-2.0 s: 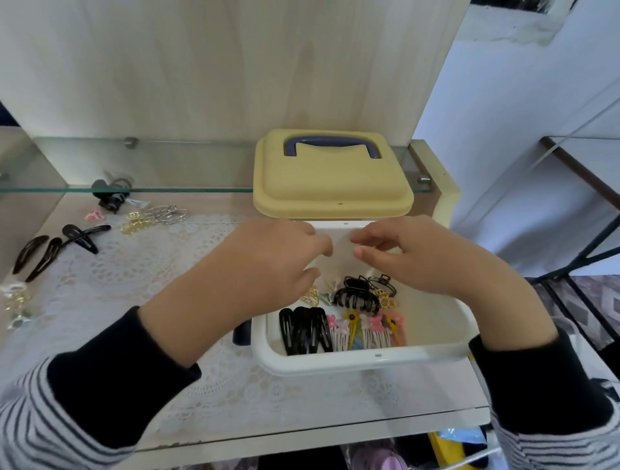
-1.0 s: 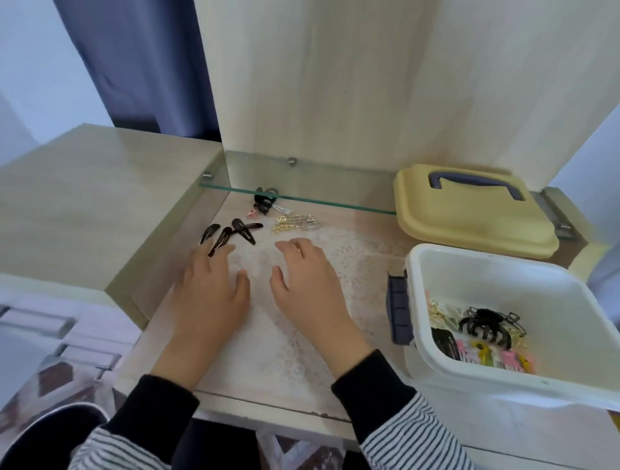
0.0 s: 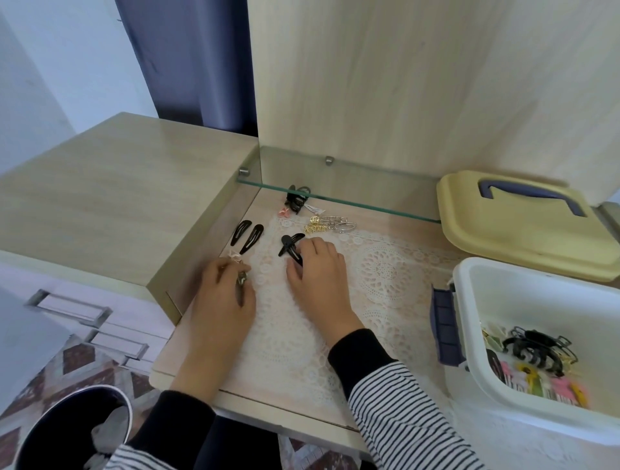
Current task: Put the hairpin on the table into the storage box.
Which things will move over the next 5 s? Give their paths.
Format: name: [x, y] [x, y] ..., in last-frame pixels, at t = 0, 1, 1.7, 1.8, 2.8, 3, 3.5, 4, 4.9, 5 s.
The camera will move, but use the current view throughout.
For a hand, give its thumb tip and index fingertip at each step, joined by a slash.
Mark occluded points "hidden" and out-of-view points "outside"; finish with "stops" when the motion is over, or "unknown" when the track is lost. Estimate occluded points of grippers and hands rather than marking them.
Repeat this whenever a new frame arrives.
small pale green claw clip: [241, 279] [262, 280] [261, 280] [261, 281] [255, 272] [297, 259] [519, 276] [505, 325] [481, 338] [481, 338]
black snap hair clip: [292, 249] [292, 264] [308, 261] [307, 262] [316, 240] [348, 247] [524, 274] [538, 314] [510, 326] [508, 332]
black snap hair clip: [292, 242] [287, 260] [291, 256] [293, 247] [301, 241] stops
left hand: [246, 283]/[246, 270] [259, 287]/[268, 275] [258, 286]/[266, 276] [258, 286]/[266, 276] [265, 274]/[254, 261] [306, 265]/[297, 248] [505, 282]/[521, 270] [479, 316]/[499, 330] [510, 272]/[525, 263] [507, 268]/[525, 260]
right hand: [293, 258]/[300, 251] [303, 266]/[297, 258] [298, 260]/[299, 259] [304, 261]/[298, 257] [321, 244]/[310, 234] [362, 239]/[350, 237] [568, 261]/[552, 262] [558, 292]/[558, 307] [540, 320]/[531, 313] [535, 318]/[522, 315]

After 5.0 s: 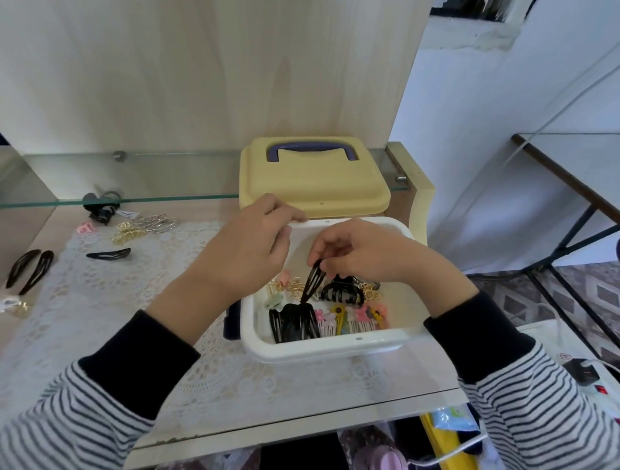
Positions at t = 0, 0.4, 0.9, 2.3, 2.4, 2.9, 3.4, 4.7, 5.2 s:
black snap hair clip: [313, 282] [295, 306] [284, 323] hidden hidden hidden hidden hidden hidden
black snap hair clip: [109, 255] [109, 255] [109, 255] [109, 255] [109, 255] [109, 255] [110, 255] [82, 262] [86, 268]
silver metal claw clip: [163, 224] [163, 224] [163, 224] [163, 224] [163, 224] [163, 224] [163, 224] [169, 242] [150, 254]
left hand: [286, 226]/[305, 213] [273, 226]/[303, 216] [268, 231]/[303, 217] [192, 251]/[207, 232] [167, 263]/[178, 242] [100, 275]/[98, 254] [116, 275]/[117, 243] [72, 263]/[76, 255] [72, 264]/[66, 246]
right hand: [320, 264]/[310, 264] [298, 291]/[289, 293] [282, 299]/[268, 306] [268, 257]/[282, 212] [226, 253]/[238, 209] [142, 279]/[148, 239] [157, 249]/[164, 209] [161, 249]/[171, 236] [160, 265]/[151, 248]

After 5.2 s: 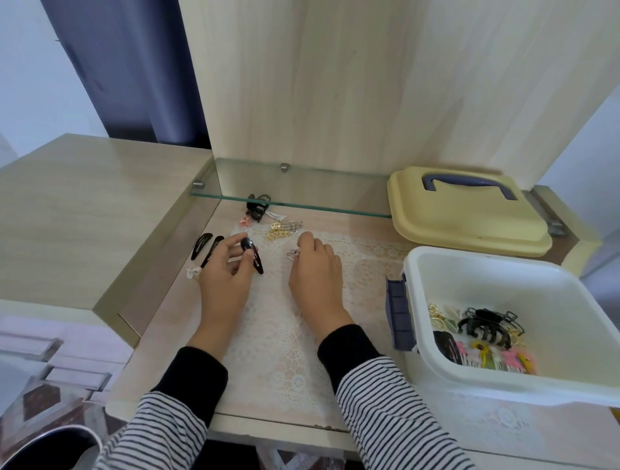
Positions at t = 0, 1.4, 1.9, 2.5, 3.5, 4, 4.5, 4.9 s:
black snap hair clip: [253, 256] [487, 309] [474, 322] [460, 333] hidden hidden hidden hidden
silver metal claw clip: [294, 254] [486, 301] [498, 308] [501, 315] stops
left hand: [250, 251]/[247, 235] [476, 290]/[485, 294] [455, 293]/[476, 308] [437, 309]/[456, 322] [475, 291]/[484, 286] [468, 284]/[484, 267] [343, 260]/[344, 243] [279, 278]/[275, 253]
right hand: [305, 265]/[301, 249] [491, 298]/[473, 283] [519, 299]/[501, 301] [524, 297]/[530, 305] [517, 287]/[506, 292] [515, 267]/[506, 272] [404, 246]/[402, 231] [306, 274]/[314, 251]

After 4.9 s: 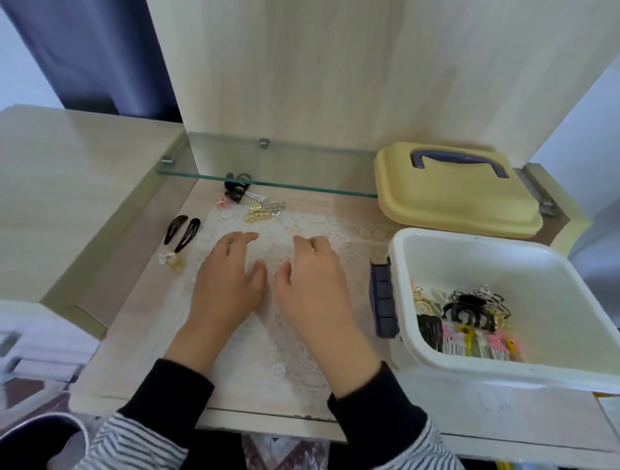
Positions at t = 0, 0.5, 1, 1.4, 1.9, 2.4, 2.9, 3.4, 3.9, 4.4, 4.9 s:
ornate gold claw clip: [258, 213] [258, 213] [253, 224] [250, 224] [255, 228] [250, 208] [441, 234] [443, 289] [446, 292] [441, 297] [430, 293]
silver metal claw clip: [273, 207] [273, 207] [277, 221] [277, 226] [280, 221] [281, 203] [480, 229] [479, 276] [472, 284] [474, 283] [463, 289]
left hand: [258, 263]/[254, 236] [250, 235]/[245, 208] [249, 233]/[248, 223] [248, 225]/[239, 205] [251, 232]/[251, 222] [252, 213]/[248, 193] [450, 238]/[456, 233] [434, 273]/[445, 272] [430, 265]/[433, 274] [452, 261]/[450, 248] [439, 223]/[446, 214]
right hand: [285, 258]/[294, 234] [273, 233]/[283, 195] [278, 228]/[284, 220] [270, 230]/[280, 208] [276, 229]/[279, 219] [274, 208]/[286, 189] [483, 225]/[471, 216] [489, 275]/[468, 270] [498, 285]/[488, 283] [487, 274]/[475, 271] [482, 234]/[473, 222]

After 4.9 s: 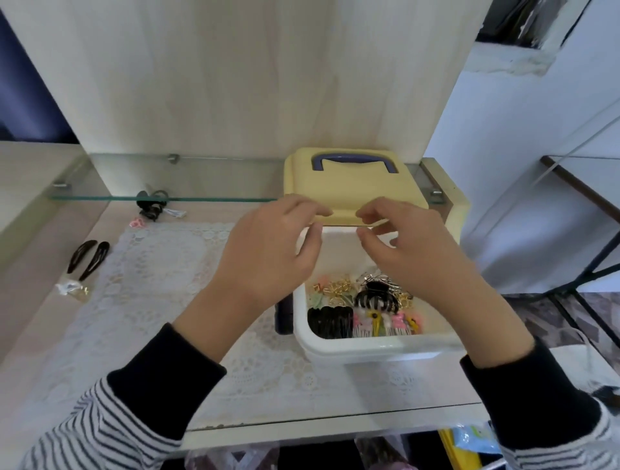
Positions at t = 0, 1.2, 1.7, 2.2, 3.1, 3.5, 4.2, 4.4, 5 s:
black snap hair clip: [94, 261] [94, 261] [95, 254] [103, 244] [107, 245] [198, 200] [351, 295] [351, 316] [346, 325]
white snap hair clip: [174, 212] [174, 212] [165, 212] [173, 216] hidden hidden [385, 282] [389, 297] [387, 325]
left hand: [318, 220]/[329, 211] [121, 273]/[116, 254] [122, 271]/[109, 251] [119, 264]/[112, 244] [103, 257]/[109, 228] [212, 192]/[213, 180] [352, 282]/[360, 283] [344, 289]/[355, 296] [333, 298]/[341, 302]
right hand: [359, 226]/[354, 216] [183, 248]/[192, 220] [174, 235]/[173, 206] [183, 232]/[178, 214] [173, 243]/[159, 235] [272, 218]/[261, 226] [382, 276]/[378, 275] [383, 292]/[380, 290] [381, 310]/[368, 320]

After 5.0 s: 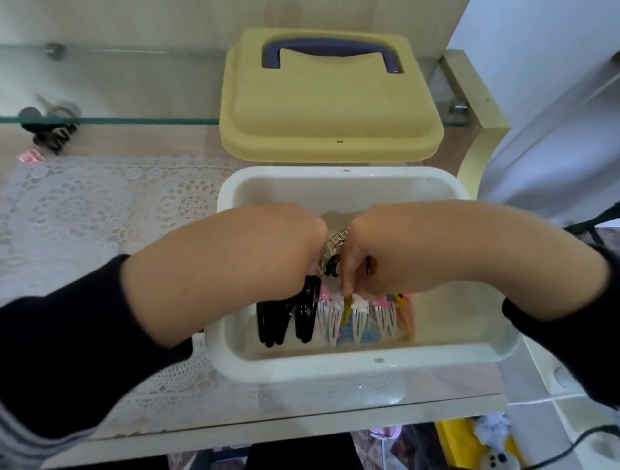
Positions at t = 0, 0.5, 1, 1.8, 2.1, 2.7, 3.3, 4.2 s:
black snap hair clip: [307, 308] [294, 319] hidden hidden hidden hidden hidden hidden
small pink claw clip: [31, 155] [31, 155] [31, 155] [31, 155] [31, 155] [37, 165] [57, 180] [25, 212]
left hand: [293, 268]/[306, 272] [289, 181]/[304, 180] [78, 198]/[86, 170] outside outside outside outside outside
right hand: [357, 287]/[338, 301] [363, 188]/[355, 194] [127, 164]/[127, 132] [77, 238]/[79, 217] [42, 209]/[43, 180] [33, 186]/[29, 151] [39, 188]/[40, 171] [3, 207]/[5, 202]

